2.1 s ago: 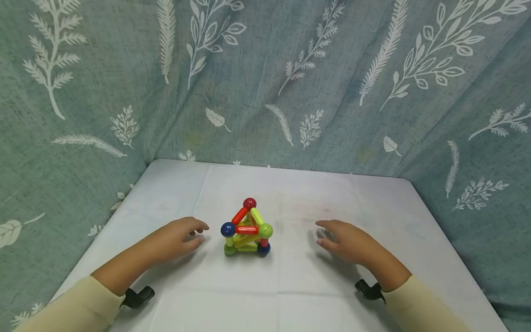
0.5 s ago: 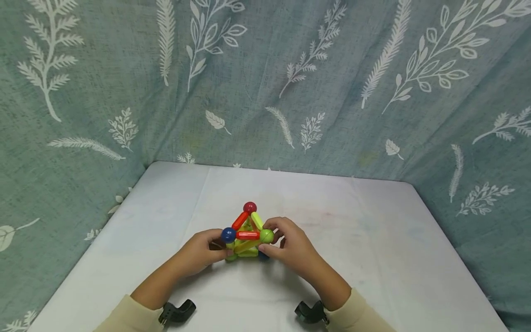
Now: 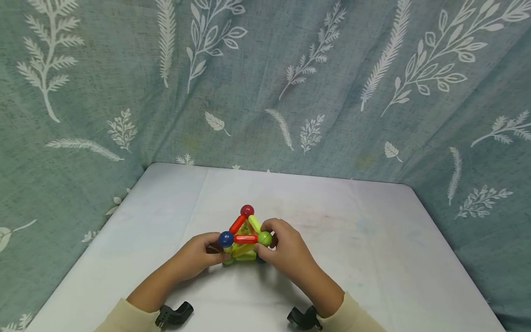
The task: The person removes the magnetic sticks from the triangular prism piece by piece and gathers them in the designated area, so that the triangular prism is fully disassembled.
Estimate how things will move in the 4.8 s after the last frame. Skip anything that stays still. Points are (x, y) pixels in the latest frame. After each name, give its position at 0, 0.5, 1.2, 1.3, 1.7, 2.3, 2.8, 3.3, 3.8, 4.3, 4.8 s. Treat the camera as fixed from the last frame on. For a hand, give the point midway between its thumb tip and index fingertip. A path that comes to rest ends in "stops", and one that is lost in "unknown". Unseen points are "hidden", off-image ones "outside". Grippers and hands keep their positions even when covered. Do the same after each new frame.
green magnetic ball: (265, 239) (265, 237) (265, 238) (266, 238) (265, 238) (269, 241) (269, 240) (276, 233) (290, 224) (302, 220) (297, 218)
right hand: (249, 238) (250, 237) (250, 238) (251, 238) (250, 237) (251, 239) (250, 240) (257, 233) (274, 223) (288, 219) (285, 217)

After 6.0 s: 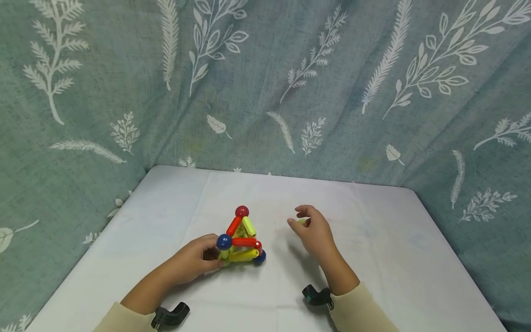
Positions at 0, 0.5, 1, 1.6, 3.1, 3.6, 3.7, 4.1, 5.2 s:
long yellow magnetic stick: (244, 255) (244, 255) (242, 255) (242, 256) (244, 265) (265, 260) (270, 259) (283, 255) (321, 237)
right hand: (280, 215) (248, 238) (244, 251) (244, 257) (243, 266) (262, 260) (267, 258) (279, 251) (317, 235)

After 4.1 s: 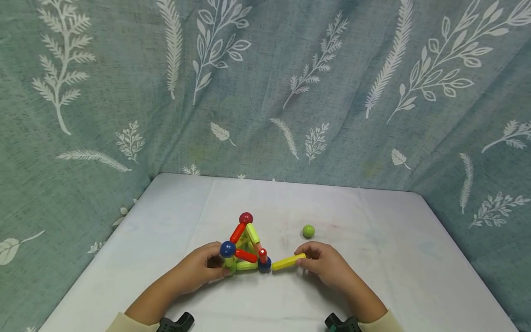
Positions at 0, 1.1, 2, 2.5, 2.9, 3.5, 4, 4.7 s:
long yellow magnetic stick: (289, 262) (327, 244) (345, 237) (350, 234) stops
right hand: (285, 258) (323, 241) (341, 235) (346, 232) (346, 234) (346, 231) (332, 228) (267, 257)

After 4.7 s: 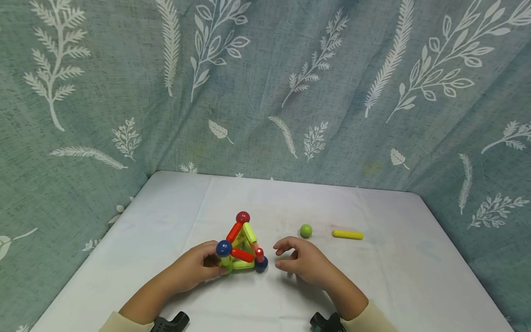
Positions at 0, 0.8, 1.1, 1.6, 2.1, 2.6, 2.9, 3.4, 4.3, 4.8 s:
short red magnetic stick: (259, 255) (259, 252) (258, 252) (258, 251) (261, 250) (260, 250) (265, 250) (291, 246) (342, 236) (366, 235)
right hand: (265, 256) (250, 257) (247, 258) (247, 257) (248, 255) (249, 255) (255, 254) (281, 251) (332, 239) (357, 236)

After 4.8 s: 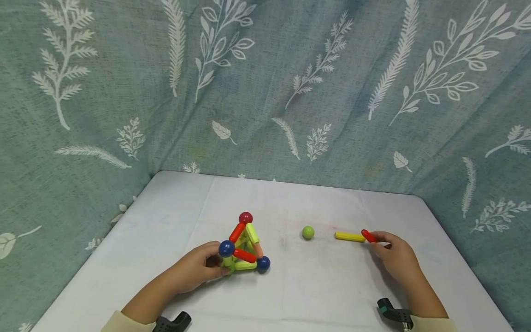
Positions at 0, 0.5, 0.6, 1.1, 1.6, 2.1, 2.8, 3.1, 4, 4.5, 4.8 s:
short red magnetic stick: (369, 237) (386, 240) (390, 239) (395, 239) (394, 241) (386, 241) stops
right hand: (359, 239) (378, 242) (382, 242) (389, 241) (389, 240) (380, 235) (356, 238) (338, 240) (273, 258) (250, 248) (243, 241)

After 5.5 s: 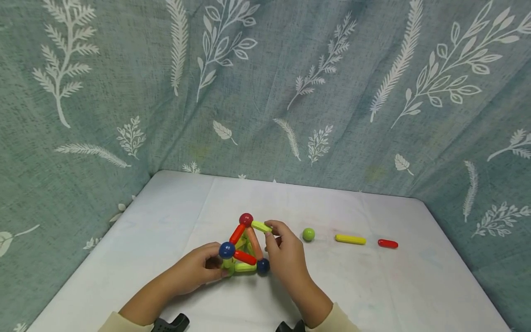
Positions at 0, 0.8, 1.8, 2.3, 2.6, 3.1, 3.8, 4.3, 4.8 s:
short lime magnetic stick: (261, 227) (263, 227) (276, 230) (300, 236) (316, 240) (342, 242) (370, 245) (388, 251) (394, 253)
right hand: (256, 227) (256, 228) (270, 232) (294, 236) (311, 239) (336, 242) (364, 245) (383, 251) (389, 253)

